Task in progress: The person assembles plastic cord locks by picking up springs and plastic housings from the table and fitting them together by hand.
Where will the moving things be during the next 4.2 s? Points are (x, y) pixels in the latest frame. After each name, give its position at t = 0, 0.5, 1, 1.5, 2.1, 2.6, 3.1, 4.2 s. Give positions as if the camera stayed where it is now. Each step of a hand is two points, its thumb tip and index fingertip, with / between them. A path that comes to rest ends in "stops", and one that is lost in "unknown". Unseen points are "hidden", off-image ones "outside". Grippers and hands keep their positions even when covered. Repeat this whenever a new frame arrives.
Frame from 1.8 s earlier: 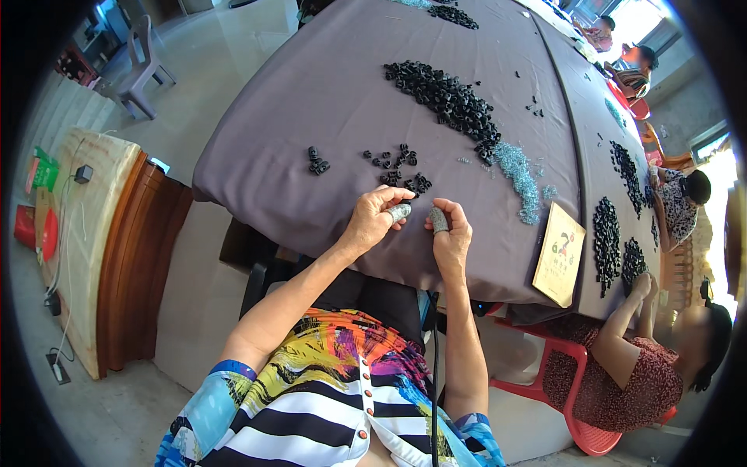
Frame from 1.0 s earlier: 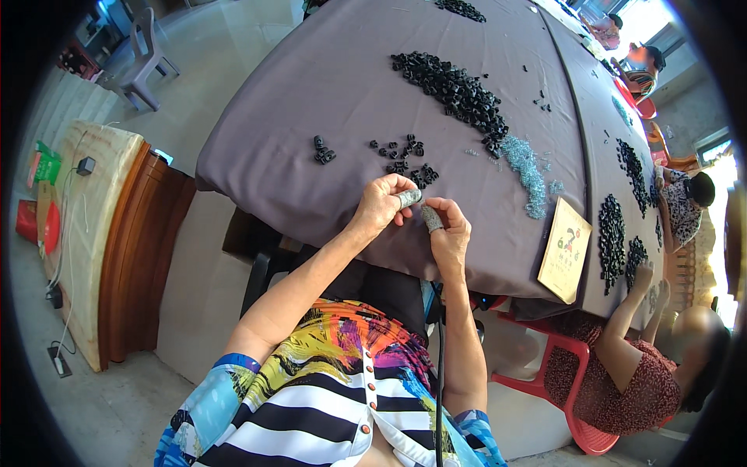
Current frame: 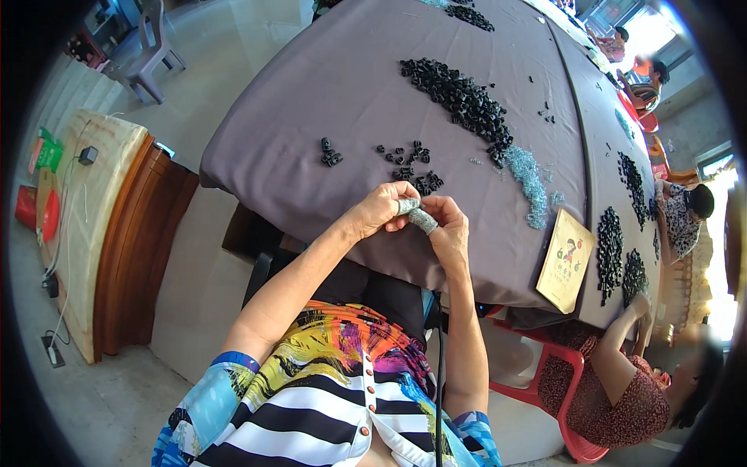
left hand: (416, 203)/(418, 204) (403, 189)/(405, 190) (404, 190)/(409, 191) (411, 196)/(416, 197) (413, 200)/(416, 200) (412, 210)/(415, 208) (410, 216)/(414, 213) (413, 213)/(417, 208)
right hand: (418, 213)/(423, 204) (436, 206)/(436, 192) (434, 195)/(438, 189) (438, 207)/(435, 205) (430, 208)/(427, 209) (426, 213)/(428, 216) (422, 217)/(427, 221) (412, 223)/(416, 201)

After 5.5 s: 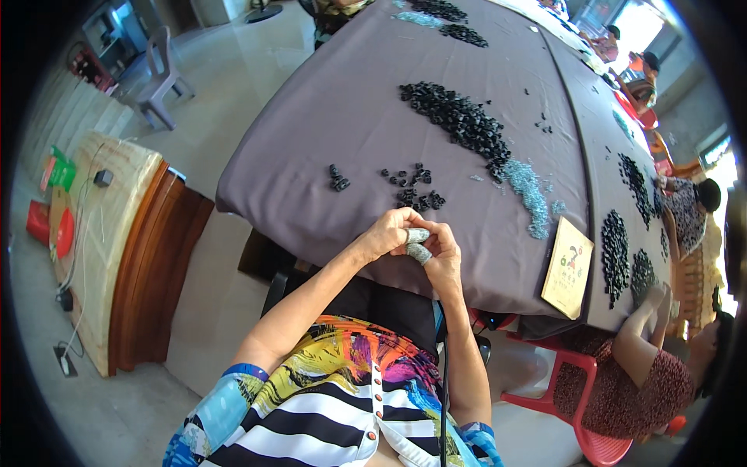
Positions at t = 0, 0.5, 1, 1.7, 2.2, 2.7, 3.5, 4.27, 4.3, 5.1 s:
small bunch of black cord locks: (338, 180) (338, 180) (331, 184) (320, 189) (261, 265) hidden hidden hidden hidden hidden
handful of black plastic housings: (488, 145) (488, 145) (488, 145) (488, 145) (488, 145) (488, 145) (488, 145) (483, 136) (483, 133) (476, 134)
left hand: (422, 231)/(424, 228) (335, 168)/(337, 162) (357, 184)/(353, 173) (324, 179)/(325, 174) (263, 244)/(264, 243) (273, 229)/(270, 223) (387, 174)/(391, 168) (400, 144)/(402, 140) stops
right hand: (410, 245)/(420, 225) (475, 249)/(479, 240) (477, 248)/(482, 242) (475, 251)/(479, 245) (483, 247)/(485, 241) (480, 251)/(481, 245) (485, 242)/(482, 227) (471, 155)/(473, 134) (469, 150)/(471, 129) (456, 146)/(458, 129)

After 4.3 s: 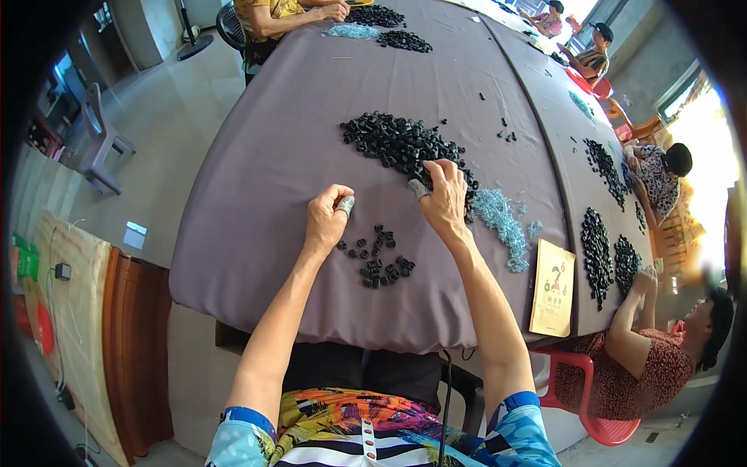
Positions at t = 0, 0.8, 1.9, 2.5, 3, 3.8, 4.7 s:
handful of black plastic housings: (440, 165) (432, 168) (419, 205) (400, 225) stops
right hand: (427, 190)/(426, 166) (411, 185)/(411, 166) (424, 187)/(427, 179) (393, 187)/(397, 169) (410, 219)/(411, 201) (473, 193)/(470, 177) (486, 177)/(479, 161)

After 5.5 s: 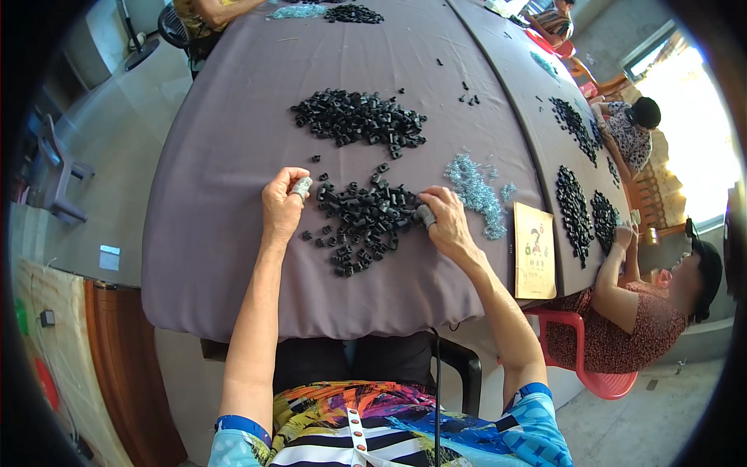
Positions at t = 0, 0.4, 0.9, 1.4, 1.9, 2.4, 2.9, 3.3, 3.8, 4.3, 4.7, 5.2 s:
clump of light blue springs: (434, 212) (435, 222) (435, 222) (435, 222) (435, 222) (430, 212) (434, 243) stops
small light blue spring: hidden hidden hidden hidden hidden hidden hidden hidden hidden (442, 225) (434, 225) (437, 189)
left hand: (303, 183)/(309, 174) (297, 185)/(304, 174) (297, 185)/(303, 176) (298, 186)/(304, 176) (302, 184)/(307, 176) (298, 182)/(304, 174) (288, 171)/(292, 163) (409, 238)/(416, 231) (418, 236)/(423, 234) (415, 240)/(428, 227) (422, 233)/(433, 219) (421, 197)/(433, 186)
right hand: (434, 215)/(423, 196) (489, 204)/(482, 185) (499, 174)/(498, 162) (440, 152)/(436, 142) (469, 140)/(470, 134) (428, 198)/(415, 179) (448, 236)/(442, 214) (445, 246)/(438, 224) (456, 232)/(456, 216) (453, 239)/(455, 215) (443, 234)/(442, 209) (442, 195)/(441, 176)

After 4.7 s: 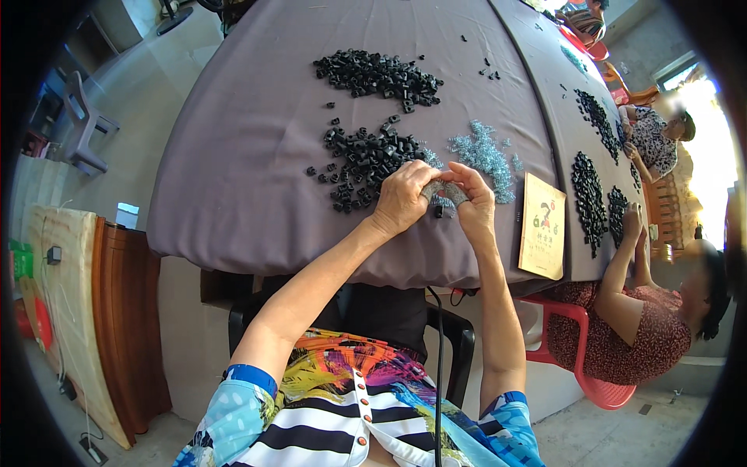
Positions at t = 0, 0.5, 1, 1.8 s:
small light blue spring: (440, 179) (446, 146) stops
left hand: (427, 185)/(439, 171) (430, 151)/(443, 141) (426, 158)/(442, 148) (435, 149)/(441, 150)
right hand: (449, 191)/(450, 164) (451, 153)/(452, 134) (451, 159)/(452, 144) (454, 162)/(458, 144)

